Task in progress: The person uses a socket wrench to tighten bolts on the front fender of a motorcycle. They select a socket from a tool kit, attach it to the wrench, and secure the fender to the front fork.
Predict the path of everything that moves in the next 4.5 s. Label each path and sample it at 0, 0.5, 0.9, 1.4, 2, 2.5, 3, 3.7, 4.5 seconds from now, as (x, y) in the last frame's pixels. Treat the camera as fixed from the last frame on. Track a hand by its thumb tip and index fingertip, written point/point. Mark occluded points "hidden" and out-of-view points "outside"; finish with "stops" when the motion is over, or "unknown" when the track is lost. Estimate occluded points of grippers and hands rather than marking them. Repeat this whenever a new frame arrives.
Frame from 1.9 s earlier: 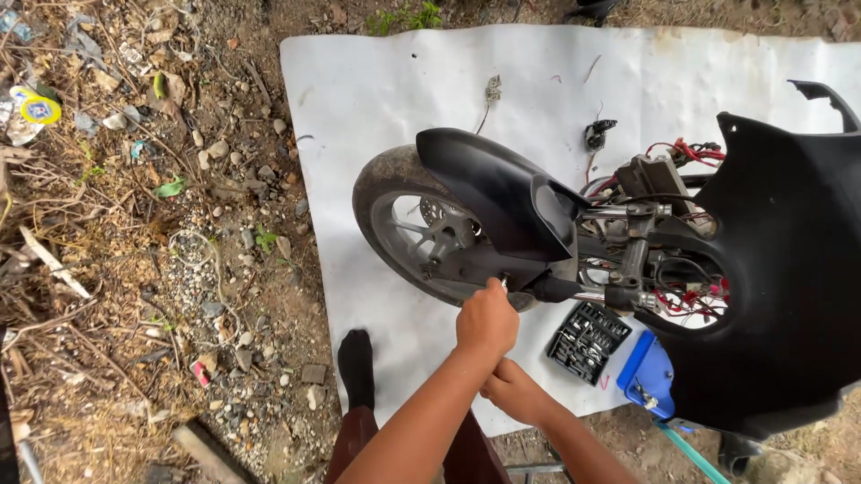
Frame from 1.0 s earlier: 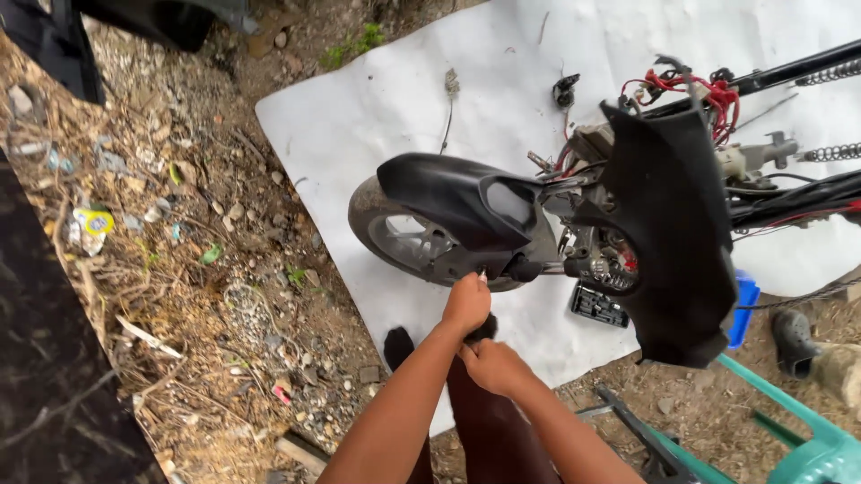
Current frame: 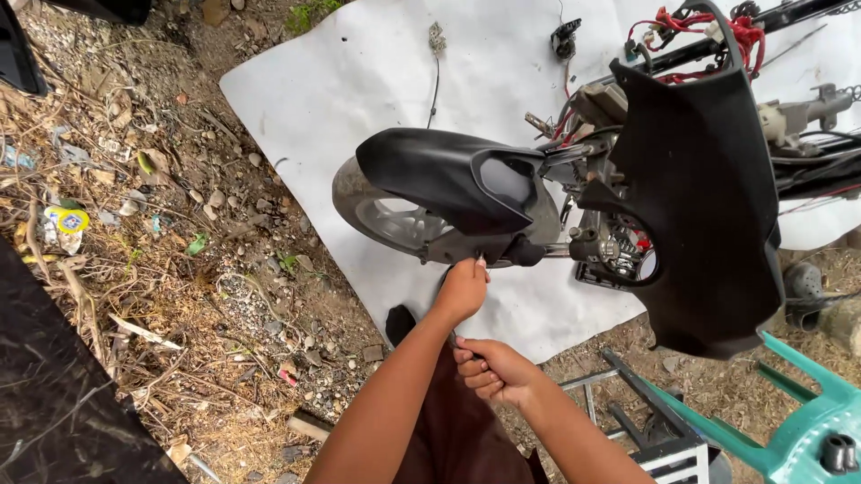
ratchet wrench with black handle: (465, 348) (462, 341) (463, 337) (464, 333) (467, 335) (469, 334) (472, 341) (483, 354) (471, 350)
right hand: (461, 341)/(474, 356) (458, 336)/(475, 355) (459, 332)/(479, 354) (462, 329)/(477, 354) (465, 326)/(485, 351) (467, 326)/(486, 353) (473, 337)/(487, 352) (530, 360)/(509, 373) (495, 371)/(507, 366)

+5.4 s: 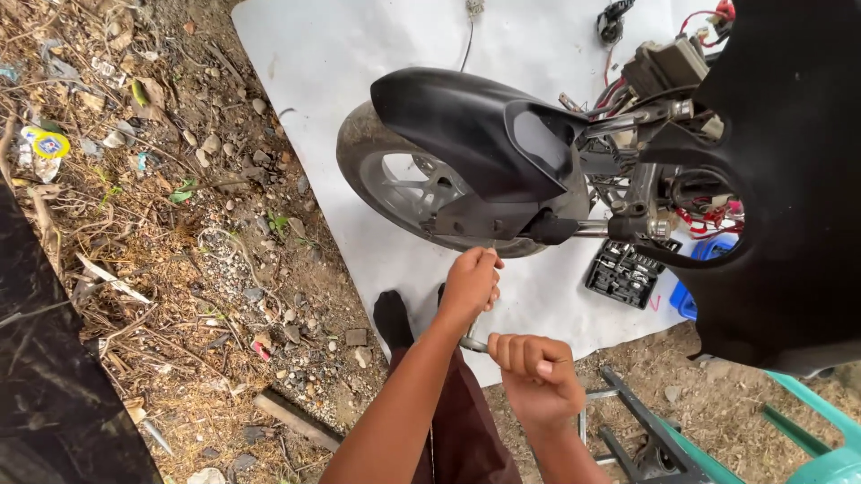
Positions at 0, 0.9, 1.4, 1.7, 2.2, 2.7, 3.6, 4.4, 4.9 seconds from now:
ratchet wrench with black handle: (484, 348) (496, 313) (508, 324) (469, 319) (491, 313) (495, 316) (497, 313) (486, 317) (480, 320)
long steel extension bar: (474, 323) (479, 300) (487, 302) hidden hidden hidden (484, 270) hidden hidden
small steel bit socket: (492, 247) (499, 222) (496, 221) (494, 220) (497, 213) (495, 214) (496, 214) (489, 214) (492, 220)
left hand: (492, 250)/(500, 268) (501, 223)/(504, 245) (499, 224)/(495, 244) (494, 222)/(491, 238) (500, 217)/(497, 232) (497, 214)/(491, 234) (493, 215)/(501, 229) (492, 219)/(486, 233) (493, 221)/(488, 238)
right hand: (539, 365)/(545, 373) (558, 323)/(555, 332) (576, 315)/(554, 332) (502, 318)/(488, 329) (543, 304)/(524, 311) (556, 302)/(534, 310) (562, 301)/(539, 311) (505, 305)/(485, 287) (528, 302)/(509, 317)

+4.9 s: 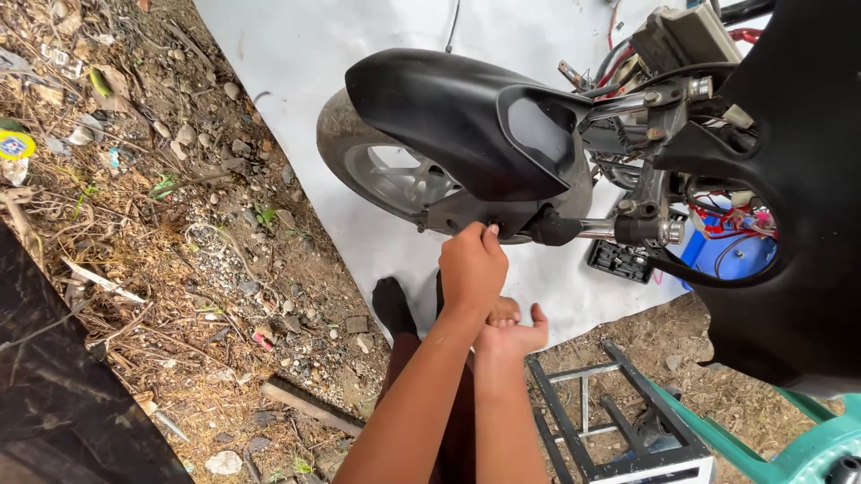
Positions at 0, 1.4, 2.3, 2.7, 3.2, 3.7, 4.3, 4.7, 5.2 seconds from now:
ratchet wrench with black handle: (487, 327) (502, 340) (472, 394) (473, 396) (528, 336) (517, 344) (516, 360) (517, 360) (573, 347)
long steel extension bar: hidden (476, 307) (455, 349) (459, 346) (463, 372) (493, 377) (479, 359) (499, 352) (571, 302)
small steel bit socket: (492, 226) (498, 226) (428, 286) (433, 294) (482, 307) (497, 344) (470, 321) (499, 309) (496, 312)
left hand: (494, 227)/(490, 246) (499, 225)/(510, 249) (425, 286)/(436, 297) (427, 290)/(432, 297) (474, 317)/(491, 316) (493, 350)/(487, 353) (474, 322)/(480, 319) (501, 309)/(505, 304) (510, 315)/(496, 295)
right hand: (538, 305)/(518, 323) (527, 337)/(526, 350) (478, 391)/(452, 388) (465, 393)/(463, 393) (531, 305)/(510, 301) (510, 325)/(500, 331) (506, 359)/(496, 347) (500, 358)/(504, 368) (563, 322)/(555, 325)

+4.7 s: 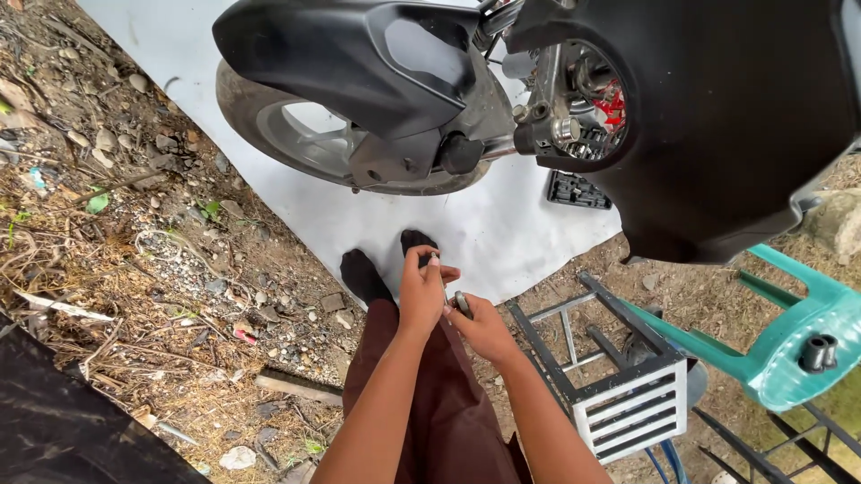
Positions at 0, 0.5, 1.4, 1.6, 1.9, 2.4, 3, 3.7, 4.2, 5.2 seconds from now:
ratchet wrench with black handle: (464, 308) (524, 288) (456, 277) (435, 282) (440, 282) (500, 241) (556, 183) (579, 171) (584, 167) (546, 269)
long steel extension bar: (445, 304) (514, 247) (591, 167) stops
small steel bit socket: (433, 259) (432, 264) (429, 272) (422, 283) (417, 290) (410, 288) (439, 252) (472, 256) (497, 260) (517, 267)
left hand: (435, 259)/(439, 254) (448, 264)/(433, 249) (431, 269)/(434, 261) (419, 278)/(425, 275) (414, 281)/(416, 287) (414, 275)/(419, 281) (443, 253)/(442, 246) (503, 271)/(487, 263) (500, 266)/(496, 258) (506, 273)/(507, 264)
right hand: (447, 309)/(453, 319) (510, 265)/(504, 271) (441, 285)/(449, 281) (416, 292)/(421, 287) (413, 295)/(427, 284) (481, 241)/(493, 251) (546, 184)/(562, 177) (577, 181)/(579, 166) (574, 179)/(588, 168) (527, 272)/(529, 268)

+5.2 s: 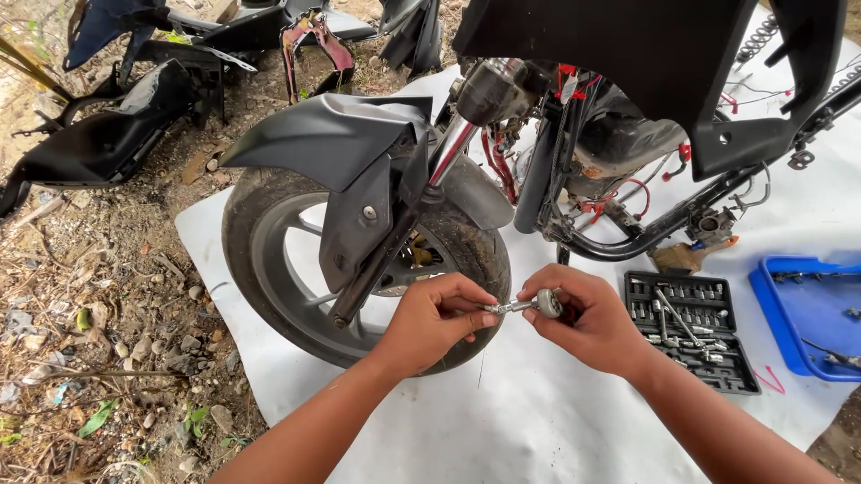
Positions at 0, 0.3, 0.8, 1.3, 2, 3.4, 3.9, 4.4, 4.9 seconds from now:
small steel bit socket: (506, 308) (509, 307) (509, 304) (511, 307) (511, 302) (513, 304) (514, 299) (499, 288) (512, 301)
left hand: (491, 319)/(491, 306) (497, 320)/(494, 306) (502, 315)/(501, 300) (502, 318)/(502, 305) (500, 315)/(499, 302) (500, 314)/(496, 305) (505, 309)/(497, 301) (485, 287)/(488, 280) (497, 302)/(508, 289)
right hand: (528, 319)/(525, 304) (532, 317)/(529, 301) (529, 316)/(524, 296) (524, 324)/(522, 306) (524, 315)/(522, 301) (520, 318)/(521, 299) (522, 306)/(526, 297) (566, 300)/(535, 293) (551, 309)/(549, 308)

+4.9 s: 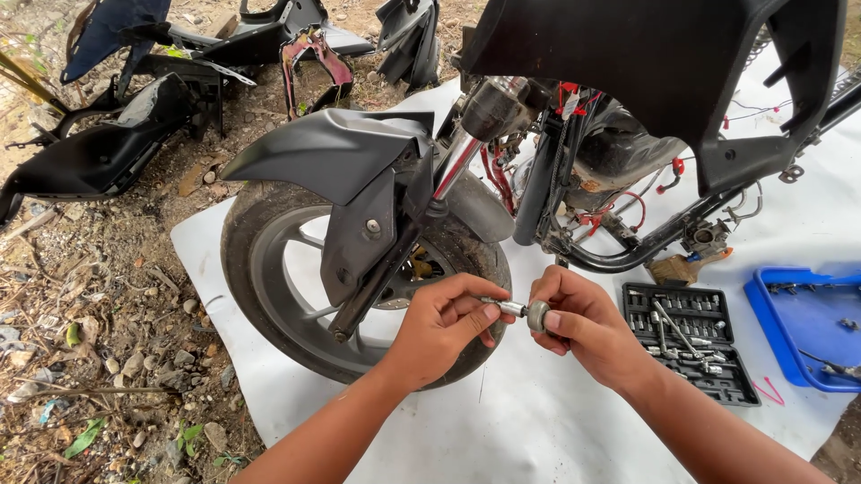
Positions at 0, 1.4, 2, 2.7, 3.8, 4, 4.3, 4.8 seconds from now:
ratchet wrench with black handle: (543, 317) (538, 321) (546, 311) (404, 317) (378, 276) stops
small steel bit socket: (509, 308) (511, 316) (516, 293) (382, 282) (370, 242) stops
left hand: (494, 310)/(505, 296) (499, 316)/(507, 307) (497, 304)/(504, 291) (383, 277)/(380, 267) (382, 245)/(366, 229) stops
right hand: (548, 316)/(545, 315) (542, 314)/(547, 312) (554, 298)/(540, 331) (406, 336)/(413, 328) (379, 292)/(386, 282) stops

